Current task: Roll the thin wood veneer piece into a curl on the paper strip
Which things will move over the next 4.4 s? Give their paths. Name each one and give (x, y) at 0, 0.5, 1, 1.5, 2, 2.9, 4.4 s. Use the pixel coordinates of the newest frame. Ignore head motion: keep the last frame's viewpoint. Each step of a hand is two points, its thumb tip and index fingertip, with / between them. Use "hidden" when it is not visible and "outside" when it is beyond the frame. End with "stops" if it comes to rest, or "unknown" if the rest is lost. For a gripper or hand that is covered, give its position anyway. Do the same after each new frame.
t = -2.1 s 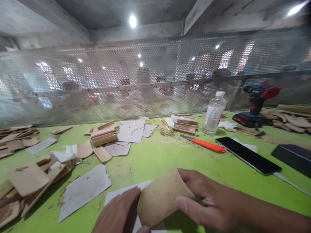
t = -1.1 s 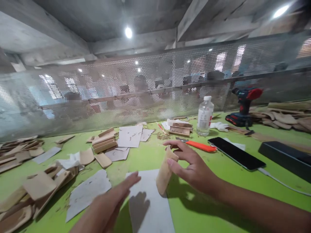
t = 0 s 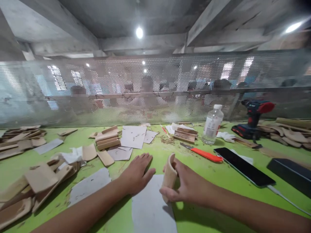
curved bamboo veneer piece: (169, 177) (157, 179) (157, 197) (157, 190) (163, 165) (165, 173) (158, 157)
long white paper strip: (153, 207) (149, 199) (148, 196) (146, 196) (155, 196) (157, 199) (160, 194)
left hand: (154, 170)/(153, 157) (150, 168)/(154, 160) (153, 172)/(154, 161) (151, 175)/(156, 161) (150, 173)/(155, 162) (152, 171)/(156, 161) (150, 169)/(156, 163)
right hand: (163, 192)/(167, 172) (154, 200)/(151, 179) (159, 206)/(153, 188) (156, 201)/(150, 178) (157, 194)/(154, 178) (156, 195)/(157, 181) (160, 179)/(164, 183)

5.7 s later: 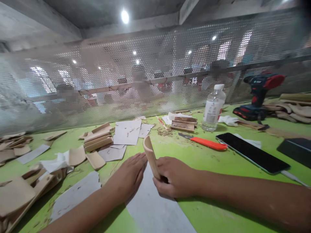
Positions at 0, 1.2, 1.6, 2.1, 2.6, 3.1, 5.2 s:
curved bamboo veneer piece: (152, 158) (150, 158) (150, 157) (150, 157) (150, 157) (154, 162) (149, 186)
long white paper strip: (155, 205) (158, 209) (158, 210) (158, 211) (159, 212) (156, 213) (146, 214)
left hand: (146, 168)/(153, 162) (146, 168)/(152, 169) (146, 168)/(150, 174) (146, 168)/(149, 174) (146, 168)/(149, 175) (147, 169)/(153, 165) (147, 172)/(152, 164)
right hand: (155, 183)/(165, 185) (155, 183)/(162, 187) (154, 183)/(162, 187) (154, 183)/(162, 187) (155, 184)/(162, 187) (157, 195)/(168, 198) (160, 217)/(172, 217)

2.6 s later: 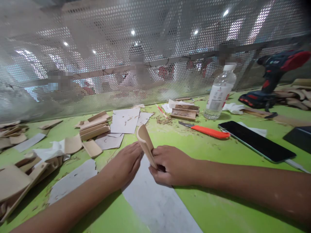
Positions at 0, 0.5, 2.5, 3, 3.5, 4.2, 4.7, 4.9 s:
curved bamboo veneer piece: (147, 146) (150, 151) (145, 174) (148, 164) (147, 165) (145, 166) (140, 169) (139, 170)
long white paper strip: (155, 198) (152, 198) (142, 198) (145, 199) (147, 199) stops
left hand: (143, 157)/(145, 163) (144, 158)/(150, 154) (144, 160)/(149, 152) unknown
right hand: (151, 172)/(159, 175) (153, 183)/(164, 186) (156, 203)/(167, 202) (157, 190)/(166, 193) (158, 193)/(165, 192) (159, 196)/(164, 193) (158, 198)/(165, 192) (158, 198)/(165, 191)

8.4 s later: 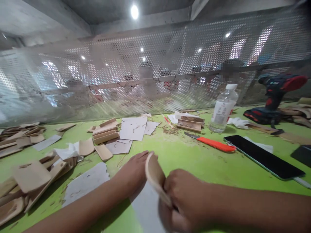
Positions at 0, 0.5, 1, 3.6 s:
curved bamboo veneer piece: (156, 179) (163, 156) (164, 162) (146, 167)
right hand: (167, 207)/(178, 208) (166, 189)/(178, 194) (166, 186)/(177, 190) (165, 191)/(175, 192)

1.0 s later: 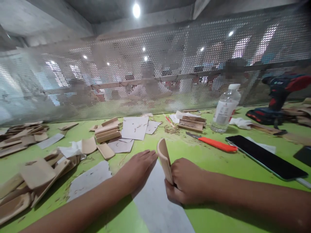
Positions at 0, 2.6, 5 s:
curved bamboo veneer piece: (165, 161) (148, 166) (171, 164)
left hand: (153, 163)/(160, 162) (151, 169)/(157, 158) (151, 166)/(159, 159)
right hand: (167, 185)/(178, 189) (166, 190)/(176, 190) (170, 196)/(185, 198)

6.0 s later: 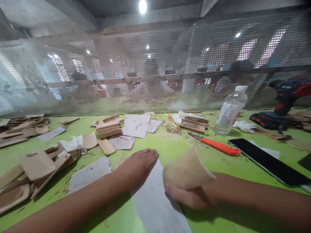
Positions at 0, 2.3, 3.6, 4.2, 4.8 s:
curved bamboo veneer piece: (188, 170) hidden (173, 157) stops
long white paper strip: (156, 199) (149, 199) (152, 200) (153, 201) (154, 203)

